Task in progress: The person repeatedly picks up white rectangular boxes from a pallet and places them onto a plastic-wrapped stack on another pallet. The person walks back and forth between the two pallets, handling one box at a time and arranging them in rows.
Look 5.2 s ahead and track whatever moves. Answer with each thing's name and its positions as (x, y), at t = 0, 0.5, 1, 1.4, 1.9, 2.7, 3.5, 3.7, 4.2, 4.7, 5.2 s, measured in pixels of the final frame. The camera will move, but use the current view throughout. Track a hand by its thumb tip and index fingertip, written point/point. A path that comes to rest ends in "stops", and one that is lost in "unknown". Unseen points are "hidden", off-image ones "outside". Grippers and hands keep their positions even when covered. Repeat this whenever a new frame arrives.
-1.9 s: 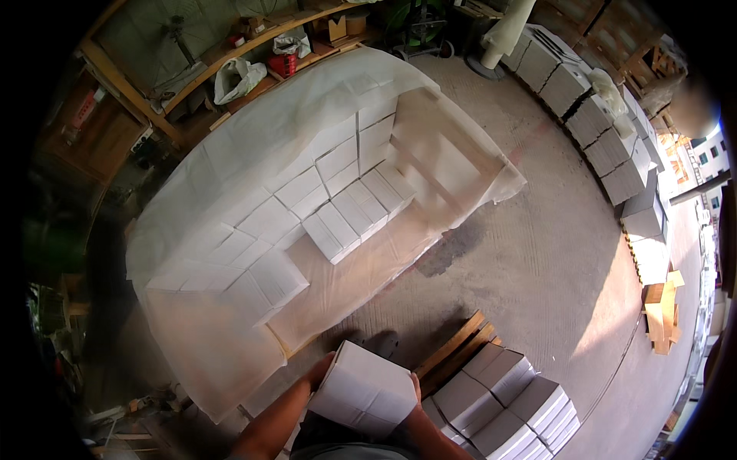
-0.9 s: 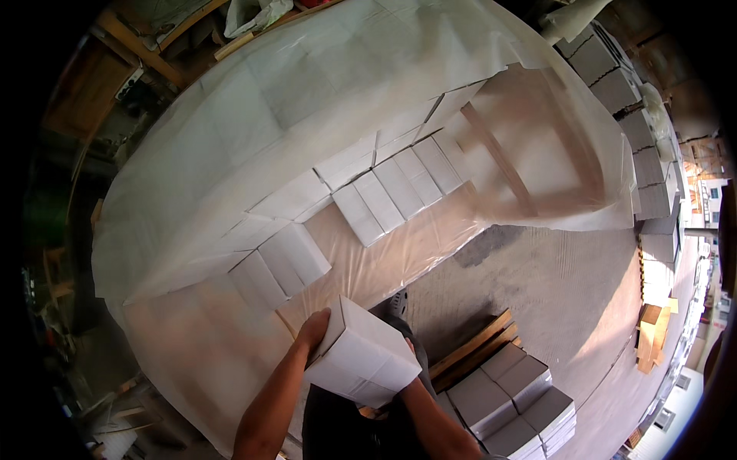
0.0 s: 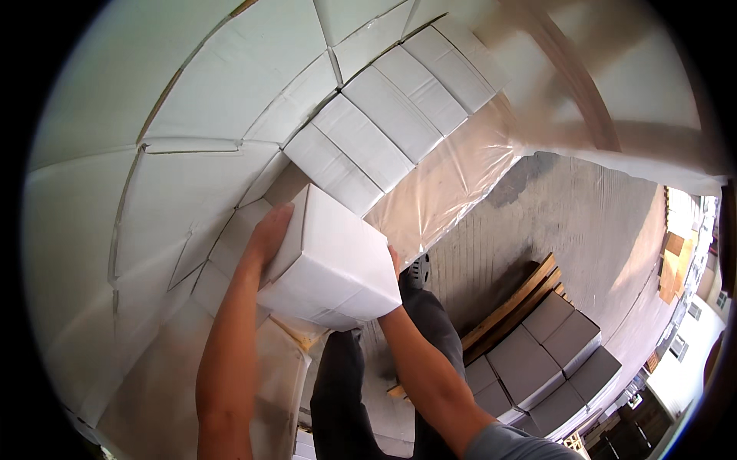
white cardboard box: (329, 260) (329, 263) (320, 248) (302, 218) (293, 215) (296, 212) (296, 210) (298, 210) (281, 241) stops
left hand: (286, 208)/(292, 212) (282, 209)/(285, 215) (277, 198)/(279, 213) (298, 293)/(292, 287) (298, 269)/(323, 263) (300, 264)/(325, 245) (298, 258)/(320, 238) (304, 260)/(327, 259) (293, 386)/(297, 383) (281, 409)/(285, 399) (262, 412)/(262, 404)
right hand: (392, 249)/(368, 244) (388, 253)/(367, 248) (376, 243)/(356, 233) (371, 228)/(354, 223) (328, 236)/(337, 226) (322, 241)/(325, 231) (320, 238)/(325, 224) (325, 240)/(332, 231) (474, 340)/(474, 345) (474, 419)/(465, 418) (450, 451)/(442, 449)

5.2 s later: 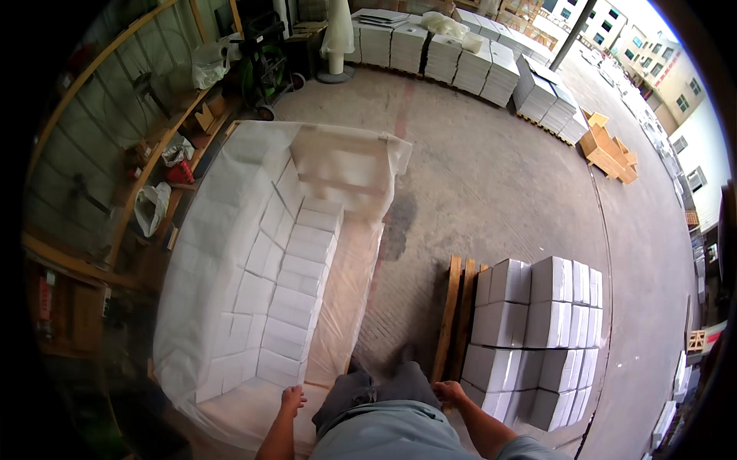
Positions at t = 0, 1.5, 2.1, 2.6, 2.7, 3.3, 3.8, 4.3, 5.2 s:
white cardboard box: (549, 324) (549, 324) (549, 324) (549, 324) (549, 324) (547, 327) (535, 323) (523, 328) (485, 342)
left hand: (299, 386)/(301, 390) (362, 331)/(357, 331) (391, 322)/(383, 322) (439, 294)/(431, 296) (458, 292)/(450, 294) (535, 301)/(524, 307) (536, 294)/(526, 307) (519, 302)/(512, 308) (487, 307)/(477, 316)
right hand: (436, 384)/(434, 389) (423, 439)/(417, 440) (490, 403)/(484, 405) (499, 385)/(491, 386) (500, 384)/(491, 385) (557, 338)/(562, 341) (561, 324)/(566, 329) (550, 334)/(553, 338) (520, 354)/(514, 354)

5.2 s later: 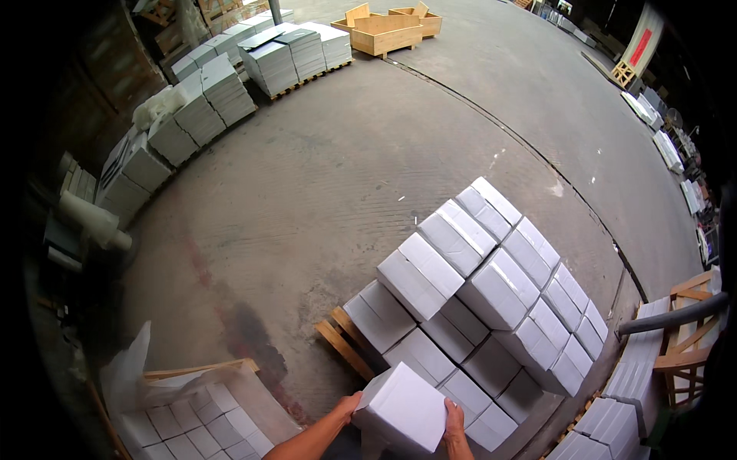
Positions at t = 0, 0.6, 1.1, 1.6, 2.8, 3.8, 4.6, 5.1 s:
white cardboard box: (401, 411) outside outside outside outside outside stops
left hand: (361, 391)/(363, 402) outside outside outside outside outside outside outside
right hand: (447, 399)/(442, 400) (387, 445)/(388, 446) outside outside outside outside (308, 446)/(318, 446) outside

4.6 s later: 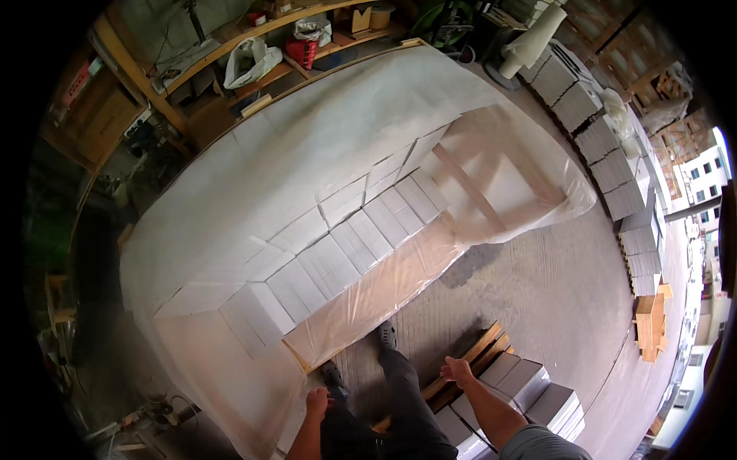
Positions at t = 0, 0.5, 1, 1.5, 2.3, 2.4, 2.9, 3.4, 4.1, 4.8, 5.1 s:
white cardboard box: (553, 407) (553, 407) (553, 407) (553, 407) (553, 407) (553, 407) (553, 407) (553, 407) (558, 400) (585, 381) (589, 371)
left hand: (324, 388)/(328, 389) (309, 377)/(308, 377) (344, 373)/(340, 370) (371, 352)/(364, 349) (532, 306)/(525, 306) (542, 315)/(536, 315) (578, 331)/(571, 328) (566, 371)/(559, 367) (562, 389)/(554, 393) (581, 378)/(573, 379) (580, 383)/(574, 380)
right hand: (446, 358)/(442, 365) (429, 450)/(420, 453) outside (479, 449)/(469, 448) (452, 432)/(440, 428) (460, 431)/(449, 426) (520, 432)/(513, 422) (527, 429)/(524, 423) (536, 422)/(533, 414) (556, 397)/(557, 387) (553, 375)/(556, 371)

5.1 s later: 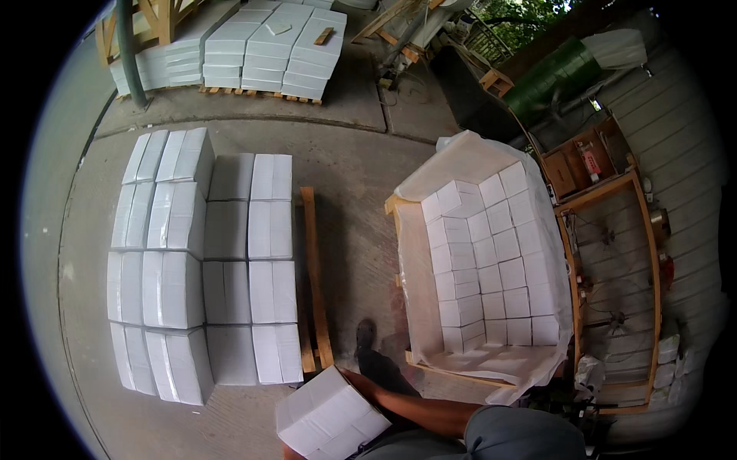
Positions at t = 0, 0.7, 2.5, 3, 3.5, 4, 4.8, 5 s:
white cardboard box: (330, 419) (443, 341) (455, 245) (459, 228) stops
left hand: (292, 408)/(306, 400) (402, 321)/(407, 323) (439, 237)/(438, 243) (443, 226)/(443, 231) (456, 230)/(452, 231) (432, 226)/(427, 233) (396, 247)/(393, 254) (386, 247)/(383, 256)
right hand: (342, 371)/(331, 380) (460, 317)/(447, 318) (474, 245)/(464, 251) (474, 231)/(479, 235) (473, 236)/(467, 243) (474, 239)/(466, 248) (462, 326)/(456, 333) (469, 318)/(462, 324)

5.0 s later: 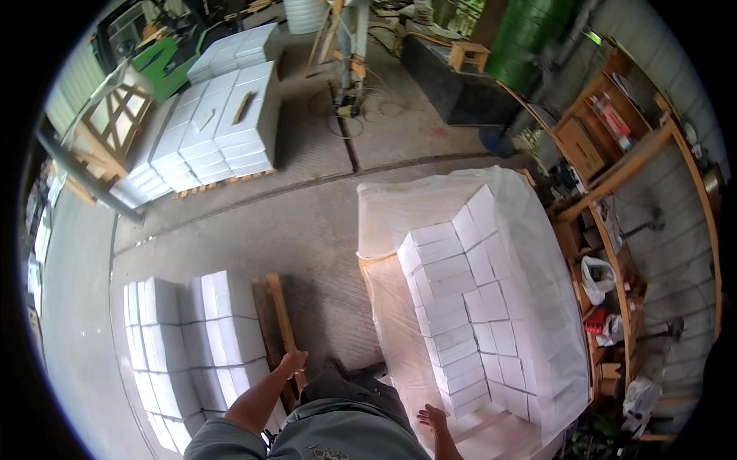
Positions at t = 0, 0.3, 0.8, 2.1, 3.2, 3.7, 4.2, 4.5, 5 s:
white cardboard box: hidden (188, 437) (188, 437) (188, 437) (184, 437) (193, 447) (203, 446) (206, 446) outside
left hand: (308, 353)/(309, 360) (294, 366)/(297, 369) (294, 444)/(301, 445) outside (201, 441)/(204, 434) (210, 447)/(212, 441) (207, 447)/(211, 442) (206, 446)/(210, 441) outside/(218, 456)
right hand: (428, 406)/(424, 409) (414, 389)/(413, 392) (375, 350)/(380, 354) (312, 443)/(318, 441) (184, 426)/(179, 412) (199, 449)/(201, 439) (212, 422)/(219, 423) (218, 418)/(227, 423) (231, 443)/(235, 446)

